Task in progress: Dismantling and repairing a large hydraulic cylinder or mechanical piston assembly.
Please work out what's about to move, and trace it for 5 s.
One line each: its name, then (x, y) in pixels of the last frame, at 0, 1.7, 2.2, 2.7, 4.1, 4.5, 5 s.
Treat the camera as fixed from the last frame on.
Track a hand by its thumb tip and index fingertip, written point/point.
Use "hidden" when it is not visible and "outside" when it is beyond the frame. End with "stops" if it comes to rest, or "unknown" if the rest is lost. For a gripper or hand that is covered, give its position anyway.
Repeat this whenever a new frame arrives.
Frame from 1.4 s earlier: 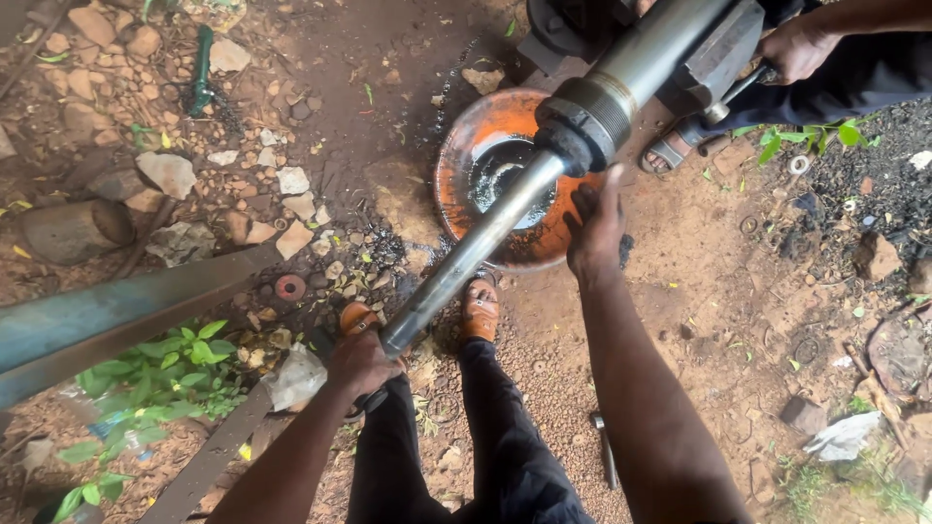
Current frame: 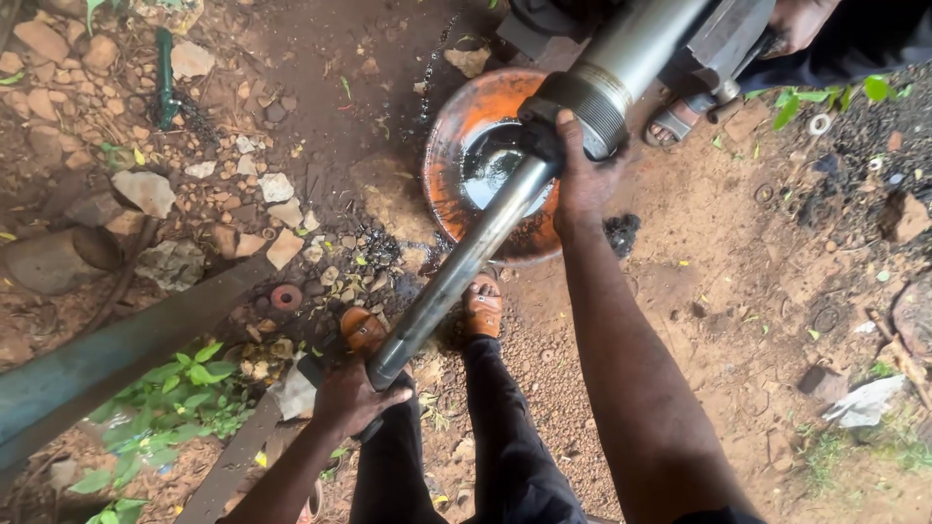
dark threaded cylinder gland nut: (571, 119) (566, 108) (557, 112) (583, 100) (559, 143) (559, 142) (543, 144)
left hand: (411, 394)/(370, 352) (525, 18)/(517, 28) (491, 3)/(521, 25) (506, 7)/(508, 6) (582, 221)/(508, 135) (573, 210)/(529, 144) (569, 217)/(540, 156)
right hand: (566, 125)/(627, 135) (669, 145)/(686, 124) (629, 141)/(653, 127) (681, 113)/(707, 105) (546, 180)/(495, 176) (541, 163)/(510, 148) (529, 177)/(501, 159)

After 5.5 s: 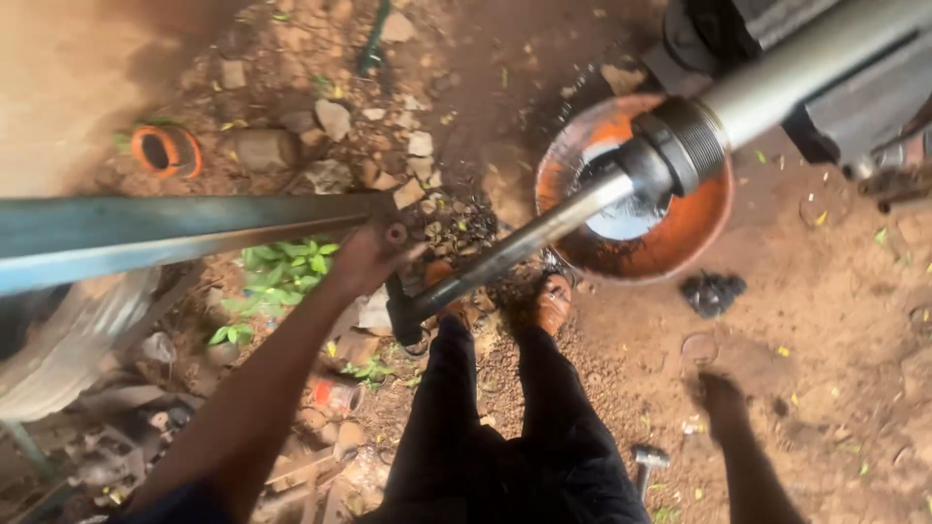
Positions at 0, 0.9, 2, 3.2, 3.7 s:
dark threaded cylinder gland nut: (673, 148) (673, 148) (673, 148) (709, 132) (722, 148)
left hand: (422, 250)/(406, 223) (273, 247)/(259, 186) (298, 105)/(283, 80) (727, 61)/outside (739, 41)/outside
right hand: (693, 388)/(698, 371) (619, 410)/(615, 398) (622, 402)/(624, 400) (661, 118)/(716, 184) (658, 115)/(700, 199)

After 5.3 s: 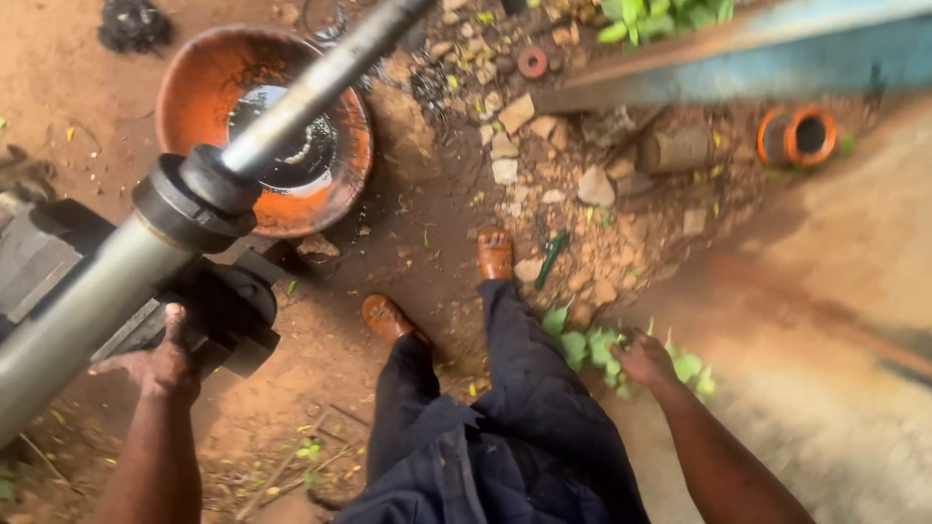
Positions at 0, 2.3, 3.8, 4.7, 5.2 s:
green-handled chain wrench: (550, 259) (713, 333) (478, 397) (541, 292) (598, 283)
right hand: (605, 345)/(621, 329) (699, 328)/(699, 324) (479, 451)/(463, 400) (538, 308)/(535, 282) (579, 298)/(574, 290)

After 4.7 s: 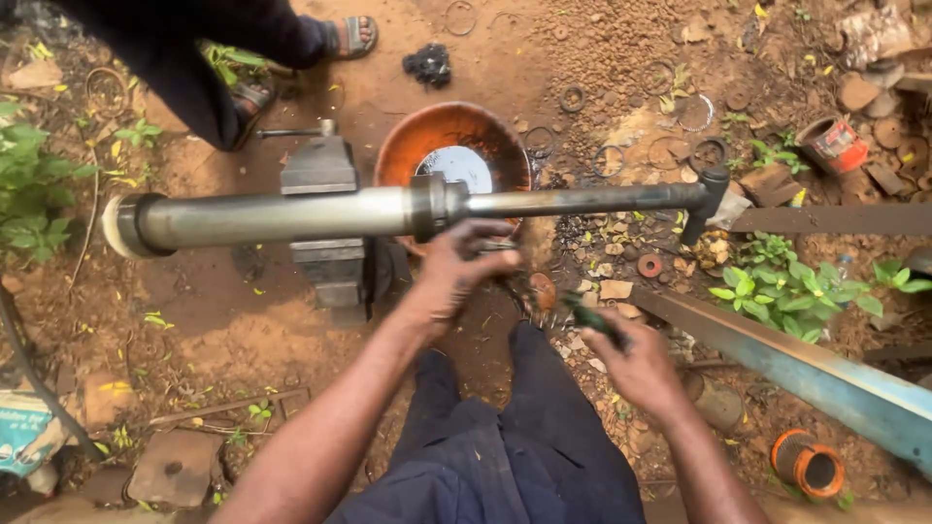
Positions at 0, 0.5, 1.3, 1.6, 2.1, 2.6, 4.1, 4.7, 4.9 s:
green-handled chain wrench: (594, 322) (638, 327) (620, 408) (595, 404) (593, 407) (612, 391) (594, 352) (573, 343) (575, 346)
left hand: (523, 271)/(519, 239) (429, 294)/(431, 273) (412, 253)/(420, 256) (428, 189)/(436, 192) (465, 212)/(461, 198) (494, 262)/(502, 257) (556, 322)/(551, 307) (545, 321)/(547, 309) (534, 319)/(538, 313)
right hand: (587, 337)/(588, 318) (623, 332)/(620, 327) (610, 433)/(612, 409) (600, 426)/(613, 392) (578, 422)/(575, 400) (593, 367)/(585, 362) (604, 305)/(599, 318) (575, 309)/(571, 315) (561, 323)/(555, 318)

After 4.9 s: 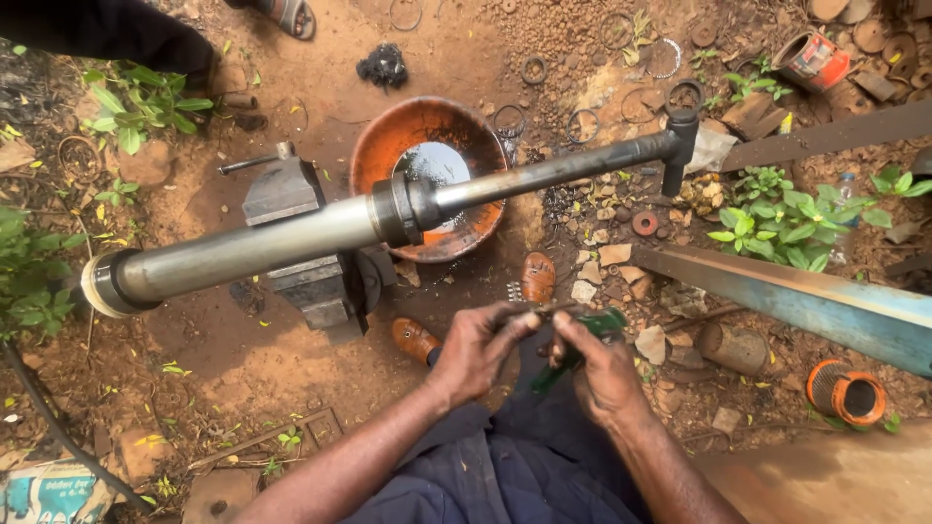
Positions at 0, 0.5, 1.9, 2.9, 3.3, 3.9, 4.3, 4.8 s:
green-handled chain wrench: (577, 346) (573, 330) (549, 384) (558, 431) (600, 398) (630, 393) (608, 398) (563, 322)
left hand: (532, 323)/(537, 316) (525, 315)/(527, 312) (495, 377)/(501, 351) (381, 262)/(380, 245) (441, 260)/(433, 244) (466, 268)/(455, 253) (480, 256)/(467, 241) (453, 245)/(449, 233)
right hand: (561, 324)/(556, 319) (538, 325)/(537, 314) (533, 364)/(536, 361) (546, 418)/(543, 404) (572, 406)/(560, 393) (610, 401)/(602, 397) (584, 405)/(579, 392) (566, 309)/(558, 326)

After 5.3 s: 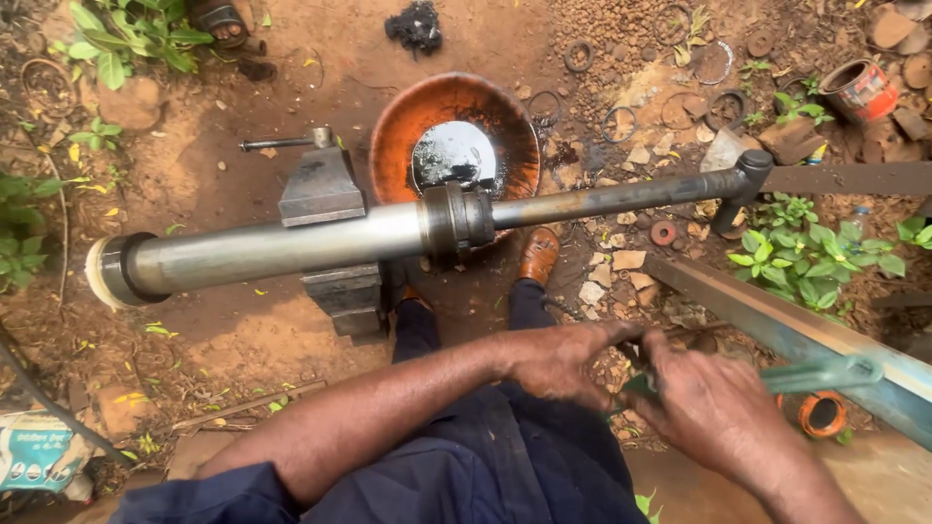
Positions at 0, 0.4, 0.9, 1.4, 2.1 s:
green-handled chain wrench: (735, 380) (725, 322) (573, 218) (546, 197) (424, 239)
left hand: (612, 401)/(643, 335) (640, 376)/(628, 337) (596, 308)/(587, 302) (606, 198)/(607, 215) (455, 271)/(463, 277)
right hand: (629, 397)/(650, 342) (627, 337)/(621, 314) (712, 318)/(717, 297) (578, 379)/(581, 346) (578, 375)/(576, 353)

